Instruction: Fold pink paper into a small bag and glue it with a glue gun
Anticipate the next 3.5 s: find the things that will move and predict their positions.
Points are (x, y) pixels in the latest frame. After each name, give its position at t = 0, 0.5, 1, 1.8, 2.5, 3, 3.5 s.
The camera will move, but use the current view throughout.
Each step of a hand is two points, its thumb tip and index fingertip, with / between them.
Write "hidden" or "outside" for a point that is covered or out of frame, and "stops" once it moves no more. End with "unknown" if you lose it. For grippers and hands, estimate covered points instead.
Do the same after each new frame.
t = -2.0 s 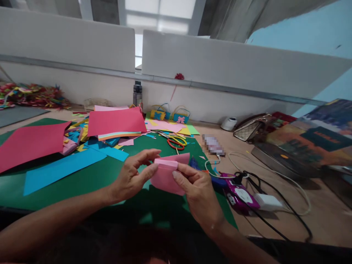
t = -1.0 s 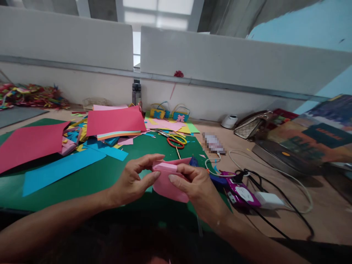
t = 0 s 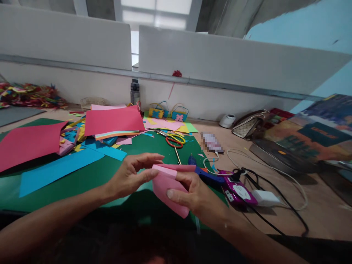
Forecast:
folded pink paper bag: (169, 186) (163, 180) (162, 187) (163, 196) (161, 195) (161, 194) (156, 184)
left hand: (160, 172)/(165, 158) (158, 162)/(162, 159) (155, 164)/(167, 162) (150, 210)/(154, 198) (152, 210)/(147, 196) (151, 210)/(147, 197) (151, 195)/(151, 189)
right hand: (165, 194)/(158, 189) (167, 175)/(175, 179) (170, 181)/(176, 179) (165, 179)/(162, 184) (162, 180)/(159, 187) (161, 182)/(159, 188) (158, 175)/(155, 180)

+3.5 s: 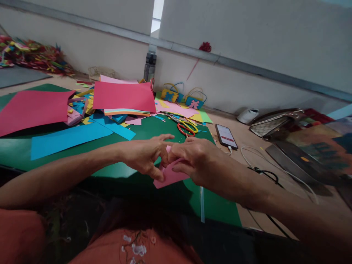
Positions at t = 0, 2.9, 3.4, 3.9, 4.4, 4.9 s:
folded pink paper bag: (171, 172) (185, 171) (186, 173) (185, 175) (182, 175) (181, 171)
left hand: (163, 181)/(163, 175) (156, 160)/(157, 164) (156, 161)/(156, 164) (158, 163)/(156, 165) stops

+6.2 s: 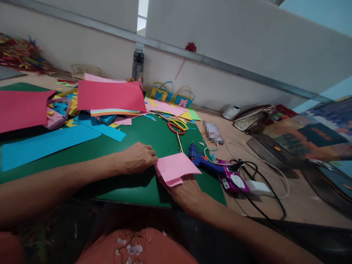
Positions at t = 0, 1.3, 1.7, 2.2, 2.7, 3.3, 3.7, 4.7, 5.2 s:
folded pink paper bag: (175, 168) (179, 154) (180, 155) (171, 155) (170, 164) (168, 143) (169, 148) (166, 155) (169, 159)
left hand: (151, 161)/(150, 163) (165, 161)/(164, 160) (164, 158)/(162, 161) (158, 143)/(170, 135) (159, 159)/(160, 163) (155, 152)/(155, 153) (154, 149)/(154, 153) (150, 151)/(150, 157) (164, 160)/(163, 165)
right hand: (168, 182)/(154, 172) (187, 157)/(186, 163) (185, 155)/(184, 162) (180, 156)/(178, 161) (171, 151)/(173, 155) (168, 155)/(168, 157) (197, 155)/(193, 156) (180, 148)/(181, 153) (179, 148)/(177, 135)

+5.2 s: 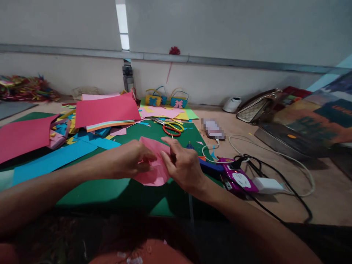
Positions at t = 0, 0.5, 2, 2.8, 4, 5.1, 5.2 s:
folded pink paper bag: (155, 163) (147, 162) (143, 165) (147, 166) stops
left hand: (149, 165)/(149, 170) (153, 168)/(154, 171) (157, 165)/(158, 167) (156, 162)/(151, 172) (154, 174)/(169, 161) (156, 164)/(160, 163) (155, 164)/(155, 164)
right hand: (163, 151)/(160, 138) (166, 150)/(166, 138) (169, 169)/(162, 167) (168, 167)/(165, 168) (166, 162)/(165, 167) (161, 157)/(162, 165) (161, 157)/(162, 165)

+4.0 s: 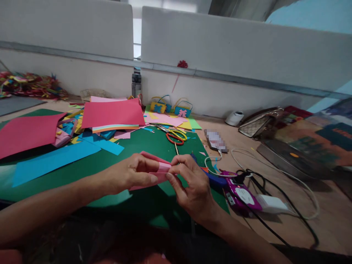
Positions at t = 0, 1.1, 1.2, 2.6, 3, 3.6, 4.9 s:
left hand: (159, 182)/(174, 171) (161, 172)/(165, 171) (160, 172)/(160, 172) (160, 173)/(151, 175) (160, 173)/(150, 174) (162, 173)/(151, 173) (158, 172)/(158, 170)
right hand: (171, 171)/(170, 176) (165, 166)/(166, 173) (166, 165)/(166, 173) (176, 160)/(174, 166) (176, 166)/(175, 171) (175, 169)/(173, 165) (170, 169)/(171, 166)

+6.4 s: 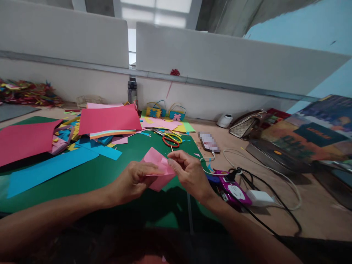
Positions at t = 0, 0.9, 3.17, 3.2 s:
folded pink paper bag: (159, 169) (157, 162) (151, 162) (151, 162)
blue hot glue gun: (210, 177) (192, 171) hidden hidden
left hand: (158, 175)/(169, 180) (155, 172)/(165, 173) (148, 178)/(161, 178) (148, 178)/(161, 178)
right hand: (168, 159)/(166, 159) (209, 180)/(195, 167) unknown

